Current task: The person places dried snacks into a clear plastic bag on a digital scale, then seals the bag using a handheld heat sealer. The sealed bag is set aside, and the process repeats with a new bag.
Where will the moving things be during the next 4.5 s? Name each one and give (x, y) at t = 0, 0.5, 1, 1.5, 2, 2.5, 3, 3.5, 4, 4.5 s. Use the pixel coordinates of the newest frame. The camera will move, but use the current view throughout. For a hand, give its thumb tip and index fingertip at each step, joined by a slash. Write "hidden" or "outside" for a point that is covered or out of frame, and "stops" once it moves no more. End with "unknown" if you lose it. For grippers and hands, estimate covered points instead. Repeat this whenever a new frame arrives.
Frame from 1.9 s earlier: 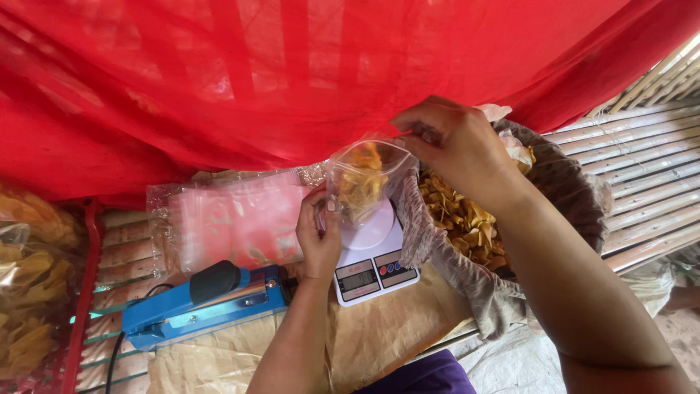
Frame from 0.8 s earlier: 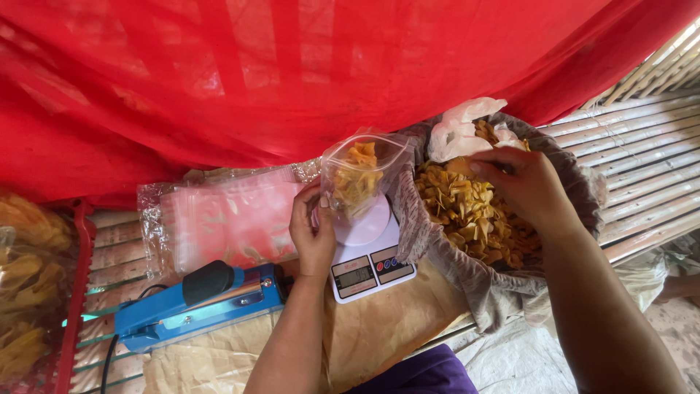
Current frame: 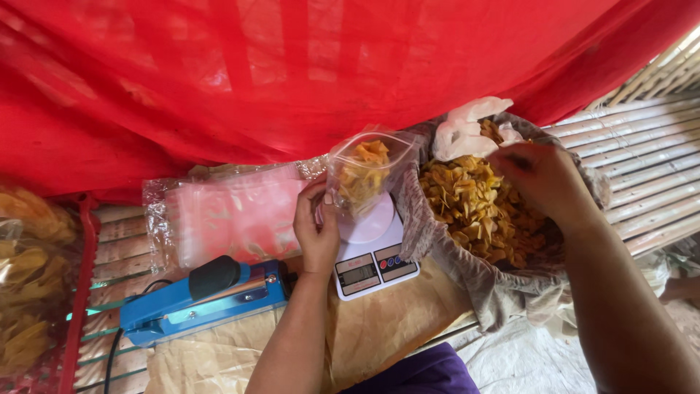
yellow dried chip: hidden hidden hidden hidden hidden hidden hidden hidden (481, 178) (379, 132)
right hand: (494, 163)/(494, 157) (494, 240)/(499, 229) (510, 197)/(506, 187) (413, 134)/(410, 125) (469, 237)/(468, 224) (486, 162)/(484, 158) (447, 134)/(446, 127) (472, 241)/(474, 224) (494, 178)/(493, 171) (395, 129)/(396, 120)

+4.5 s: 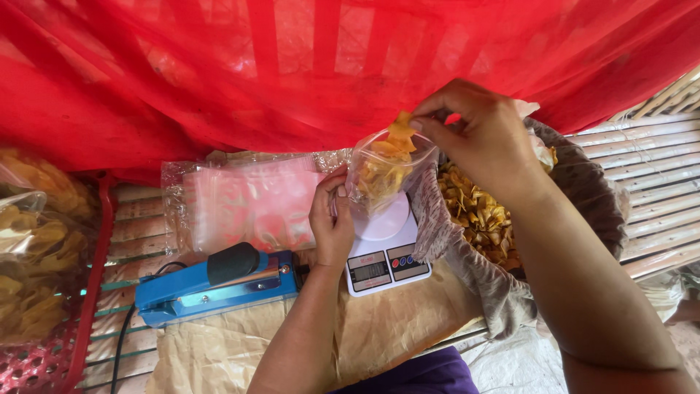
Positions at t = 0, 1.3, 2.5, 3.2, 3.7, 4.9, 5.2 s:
clear zip bag of dried chips: (385, 170) (376, 175) (378, 174) (380, 181) (376, 182) (388, 175) (381, 180)
left hand: (343, 189)/(346, 180) (342, 183)/(343, 177) (370, 193)/(336, 148) (381, 160)/(389, 132) (388, 154)/(385, 148) (386, 145)/(386, 141) (379, 149)/(376, 147)
right hand: (419, 121)/(419, 112) (420, 163)/(419, 153) (412, 177)/(412, 153) (404, 158)/(399, 146) (401, 152)/(397, 146) (411, 150)/(409, 146) (407, 152)/(404, 141)

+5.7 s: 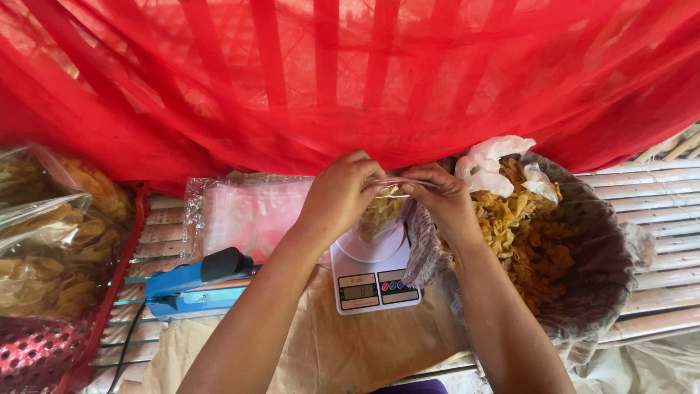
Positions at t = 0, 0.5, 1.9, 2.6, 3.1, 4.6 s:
left hand: (380, 189)/(379, 182) (382, 185)/(380, 183) (363, 184)/(366, 179) (387, 186)/(388, 180) (384, 184)/(370, 181) (399, 194)/(399, 188)

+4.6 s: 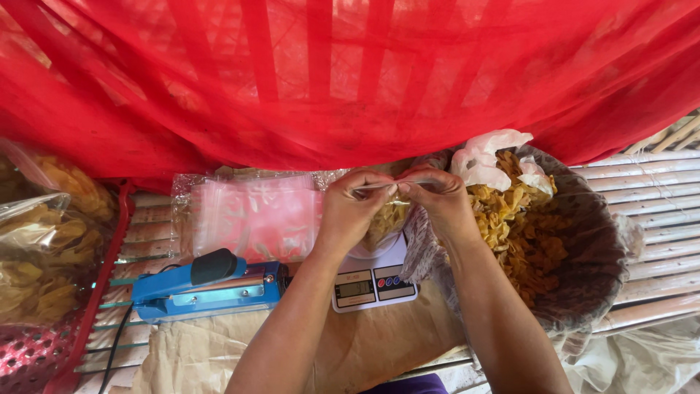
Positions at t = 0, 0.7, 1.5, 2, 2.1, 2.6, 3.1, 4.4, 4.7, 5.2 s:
clear zip bag of dried chips: (384, 219) (382, 223) (374, 214) (391, 237) (391, 246) (380, 247) (383, 241) (385, 233) (438, 257) (404, 246)
left hand: (393, 190)/(392, 183) (349, 166)/(368, 177) (322, 162)/(341, 177) (351, 177)/(372, 184) (356, 183)/(379, 189) (349, 194)/(364, 214) (385, 236)/(376, 207) (371, 260)/(359, 227) (398, 314)/(400, 267) (389, 282)/(366, 245)
right hand: (403, 187)/(403, 181) (420, 168)/(406, 164) (427, 190)/(422, 186) (434, 207)/(430, 206) (421, 213)/(416, 211) (415, 189)/(407, 192) (422, 181)/(411, 189) (427, 184)/(418, 186) (440, 175)/(430, 182) (429, 179)/(379, 181)

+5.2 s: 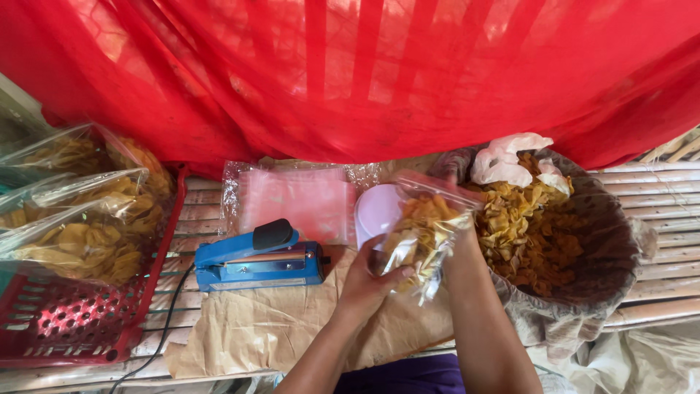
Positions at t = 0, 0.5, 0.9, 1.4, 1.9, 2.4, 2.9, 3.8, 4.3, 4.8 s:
clear zip bag of dried chips: (427, 239) (404, 251) (393, 275) (391, 290) (330, 314) (281, 318) (273, 314) (266, 316) stops
blue heat sealer: (259, 260) (259, 260) (259, 260) (259, 260) (259, 260) (259, 260) (234, 257) stops
left hand: (412, 271)/(390, 235) (399, 260)/(385, 233) (374, 230)/(380, 230) (358, 236)/(370, 238) (281, 264)/(303, 252) (273, 309)/(263, 288) (261, 299)/(269, 287) (255, 300)/(265, 286) stops
right hand: (456, 176)/(406, 177) (431, 215)/(420, 209) (413, 229)/(401, 227) (417, 230)/(402, 227) (347, 246)/(332, 247) (322, 209)/(309, 200) (266, 247)/(247, 232) (263, 253)/(249, 232) stops

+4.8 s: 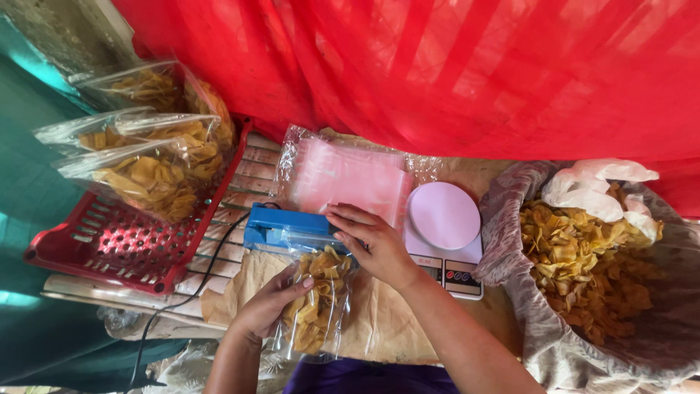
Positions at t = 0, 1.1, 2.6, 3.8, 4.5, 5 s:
clear zip bag of dried chips: (317, 295) (317, 299) (350, 314) (337, 300) stops
left hand: (311, 281)/(319, 266) (309, 284)/(319, 268) (334, 335)/(330, 292) (330, 311)/(321, 274) stops
right hand: (336, 237)/(326, 215) (335, 239)/(326, 218) (368, 257)/(370, 258) (341, 238)/(330, 218) stops

